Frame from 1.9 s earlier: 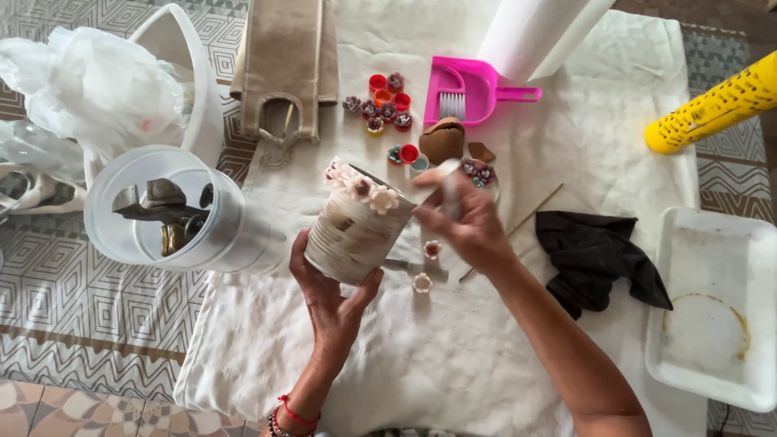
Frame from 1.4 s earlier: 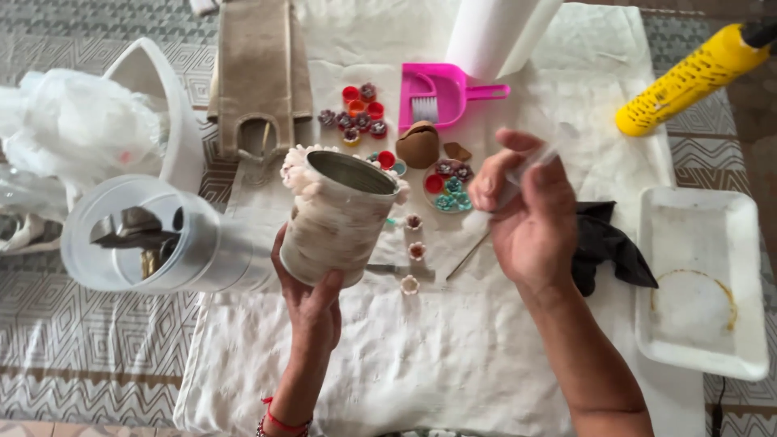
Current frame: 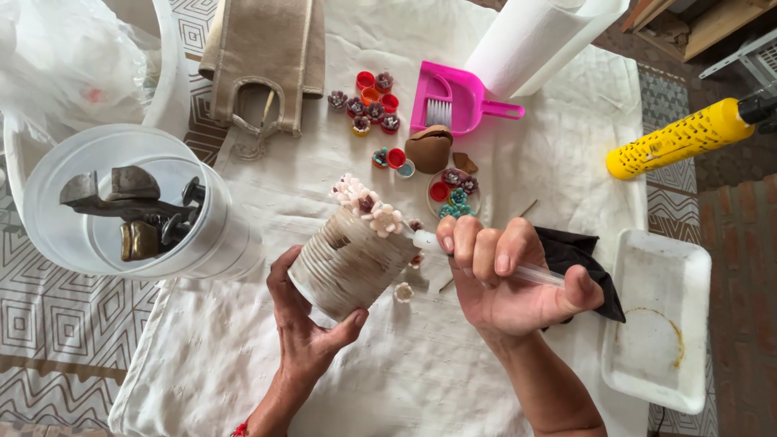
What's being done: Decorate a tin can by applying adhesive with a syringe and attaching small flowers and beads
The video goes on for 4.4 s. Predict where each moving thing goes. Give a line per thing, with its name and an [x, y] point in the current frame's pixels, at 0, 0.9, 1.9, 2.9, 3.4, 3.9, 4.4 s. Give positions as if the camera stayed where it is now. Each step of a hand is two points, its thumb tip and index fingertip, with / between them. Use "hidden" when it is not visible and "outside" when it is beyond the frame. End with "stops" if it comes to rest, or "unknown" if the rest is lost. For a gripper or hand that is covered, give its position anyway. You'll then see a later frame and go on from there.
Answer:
painted tin can with flower trim: [352, 256] [347, 252] [332, 257] [333, 261] stops
left hand: [362, 315]/[299, 253] [351, 310]/[293, 249] [343, 313]/[273, 260] [346, 316]/[272, 263] [344, 318]/[272, 264] [346, 319]/[277, 265] [346, 322]/[280, 266]
right hand: [578, 274]/[506, 274] [569, 271]/[504, 277] [455, 291]/[472, 283] [407, 298]/[408, 294] [416, 262]/[418, 254] [418, 264]/[422, 260] [401, 260]/[413, 267]

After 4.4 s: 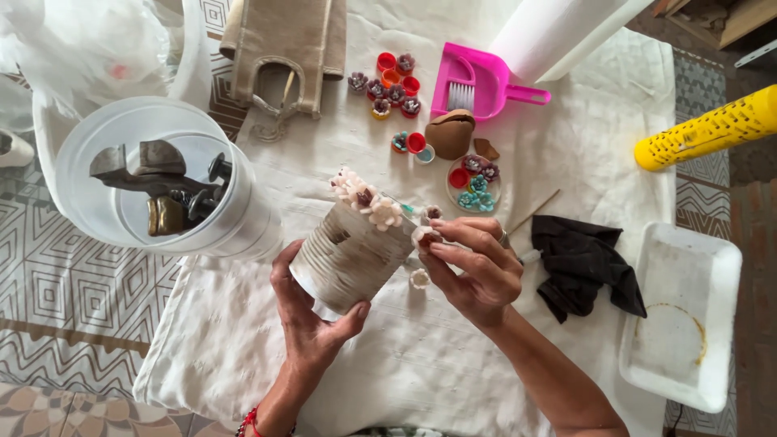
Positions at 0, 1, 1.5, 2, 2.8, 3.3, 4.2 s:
right hand: [421, 246]/[434, 253] [420, 243]/[424, 245] [416, 247]/[423, 251] [422, 253]/[423, 248] [419, 246]/[430, 251] [425, 268]/[438, 251] [424, 254]/[431, 250]

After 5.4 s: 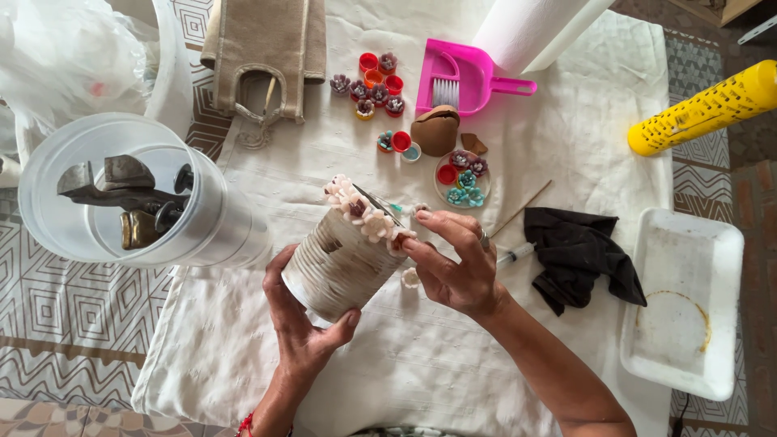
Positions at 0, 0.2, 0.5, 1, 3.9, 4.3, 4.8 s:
painted tin can with flower trim: [344, 259] [344, 259] [342, 261] [348, 265] [407, 300] [340, 250] [343, 253]
pale flower with red-brown center: [401, 243] [401, 244] [400, 248] [409, 260] [436, 359] [343, 238] [348, 239]
left hand: [354, 313]/[292, 253] [355, 313]/[292, 253] [354, 317]/[288, 254] [357, 324]/[290, 260] [408, 410]/[325, 288] [340, 318]/[277, 244] [332, 317]/[274, 241]
right hand: [412, 249]/[409, 241] [407, 248]/[408, 243] [423, 270]/[407, 248] [421, 301]/[413, 261] [488, 401]/[518, 403] [441, 277]/[439, 273] [433, 329]/[429, 318]

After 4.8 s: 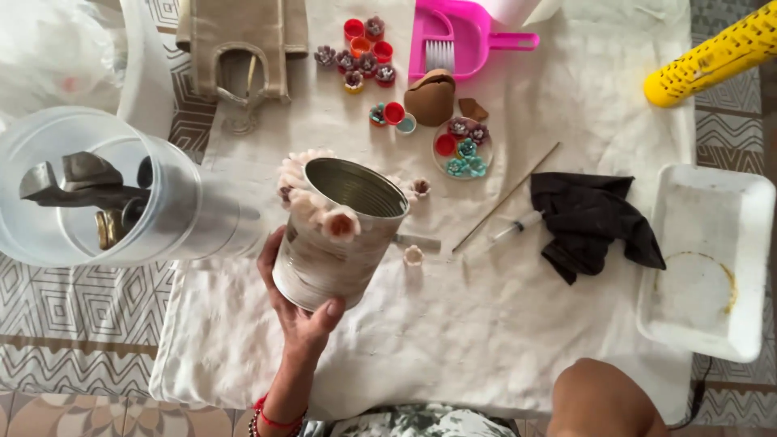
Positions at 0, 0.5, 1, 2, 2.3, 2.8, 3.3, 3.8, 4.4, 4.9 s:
painted tin can with flower trim: [336, 239] [332, 237] [343, 242] [350, 246] [349, 247] [345, 243] [352, 248] stops
clear plastic glue syringe: [506, 232] [506, 232] [506, 232] [506, 232] [506, 232] [506, 232] [504, 242] [497, 268] [463, 260] [485, 266]
pale flower with red-brown center: [341, 225] [338, 223] [360, 214] [385, 218] [378, 216] [358, 213] [368, 215] [381, 213] [377, 208] [372, 212]
small cream-white flower: [413, 255] [413, 255] [409, 257] [404, 227] [431, 224] [419, 273] [409, 276] stops
left hand: [329, 305]/[266, 232] [329, 304]/[275, 234] [335, 304]/[290, 233] [348, 308]/[300, 235] [344, 307]/[297, 235] [336, 304]/[287, 236] [339, 306]/[301, 233] stops
right hand: [430, 314]/[424, 304] [401, 299]/[401, 289] [412, 270]/[410, 267] [412, 238]/[422, 243] [436, 231]/[450, 243] [422, 286]/[423, 282] [508, 236]/[489, 223] [647, 317]/[509, 275] [578, 260]/[499, 244] [607, 289]/[518, 248]

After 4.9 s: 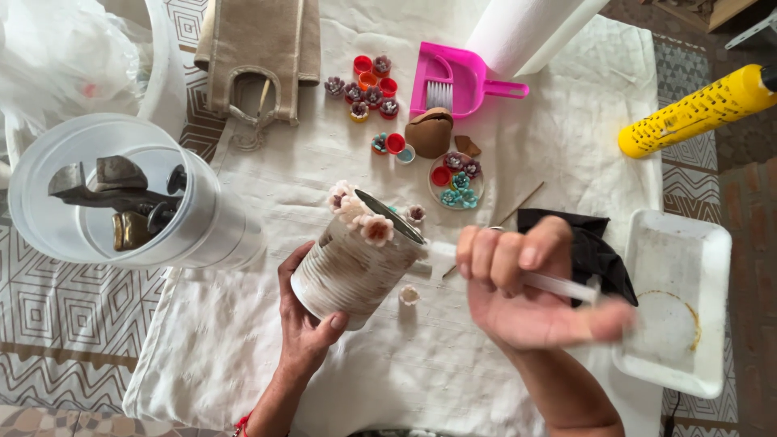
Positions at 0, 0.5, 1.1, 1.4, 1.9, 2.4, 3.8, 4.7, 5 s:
painted tin can with flower trim: [354, 262] [339, 255] [351, 259] [350, 259] [354, 261] [353, 262] [357, 265] stops
clear plastic glue syringe: [512, 272] [439, 325] [499, 260] stops
pale flower with red-brown center: [376, 231] [355, 224] [379, 231] [382, 232] [389, 238] [388, 241] [391, 245] stops
small cream-white flower: [409, 294] [409, 293] [429, 263] [412, 252] [414, 247] [411, 248] [415, 257] [414, 260] [411, 266]
left hand: [342, 314]/[309, 247] [335, 311]/[286, 246] [344, 315]/[299, 247] [347, 316]/[301, 248] [350, 319]/[305, 250] stops
right hand: [601, 307]/[521, 269] [416, 301]/[410, 296] [424, 281]/[434, 278] [414, 260]/[421, 266] [413, 257]/[416, 260] [411, 264]/[411, 262] [417, 268]/[419, 271] [424, 275]/[421, 276] [417, 297]/[438, 276]

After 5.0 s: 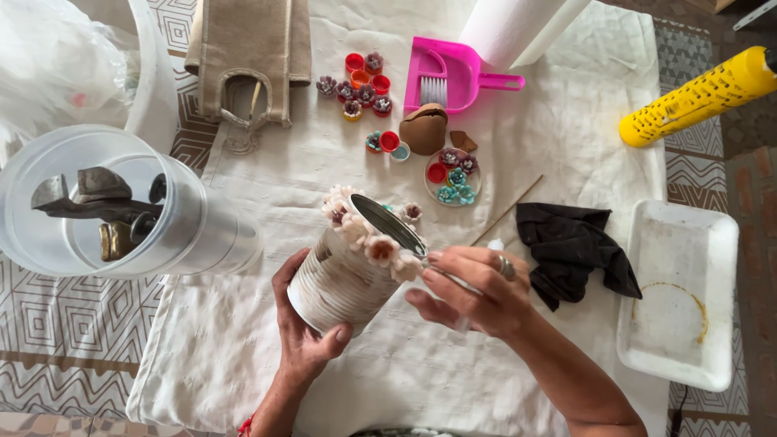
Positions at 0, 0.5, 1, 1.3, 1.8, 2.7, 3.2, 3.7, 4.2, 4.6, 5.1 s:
painted tin can with flower trim: [351, 269] [355, 274] [354, 273] [356, 274] [356, 272] [354, 274] [355, 276] [354, 275] [350, 272] [326, 263] [327, 257]
clear plastic glue syringe: [474, 286] [474, 286] [474, 286] [474, 286] [474, 286] [474, 286] [474, 286] [474, 286] [486, 277] [522, 210] [452, 221]
pale flower with red-brown center: [381, 251] [390, 264] [386, 261] [387, 263] [388, 261] [381, 268] [385, 273] [384, 273] [378, 267] [348, 246] [354, 232]
small cream-white flower: [406, 267] [409, 276] [408, 277] [409, 280] [410, 274] [407, 282] [410, 282] [410, 282] [403, 280] [376, 256] [379, 242]
left hand: [345, 330]/[301, 256] [351, 337]/[303, 258] [349, 335]/[303, 257] [349, 337]/[304, 257] [352, 336]/[304, 258] [347, 337]/[301, 259] [347, 340]/[303, 261] [348, 341]/[302, 261] [345, 337]/[296, 260] [331, 321]/[269, 260] [336, 312]/[271, 256]
right hand: [409, 299]/[429, 278] [420, 291]/[416, 291] [423, 294]/[415, 287] [403, 297]/[416, 293] [409, 288]/[416, 287] [410, 288]/[410, 291] [415, 292]/[411, 295] [415, 289]/[408, 295] [441, 278]/[446, 285] [487, 195]/[477, 190] [434, 224]/[431, 210]

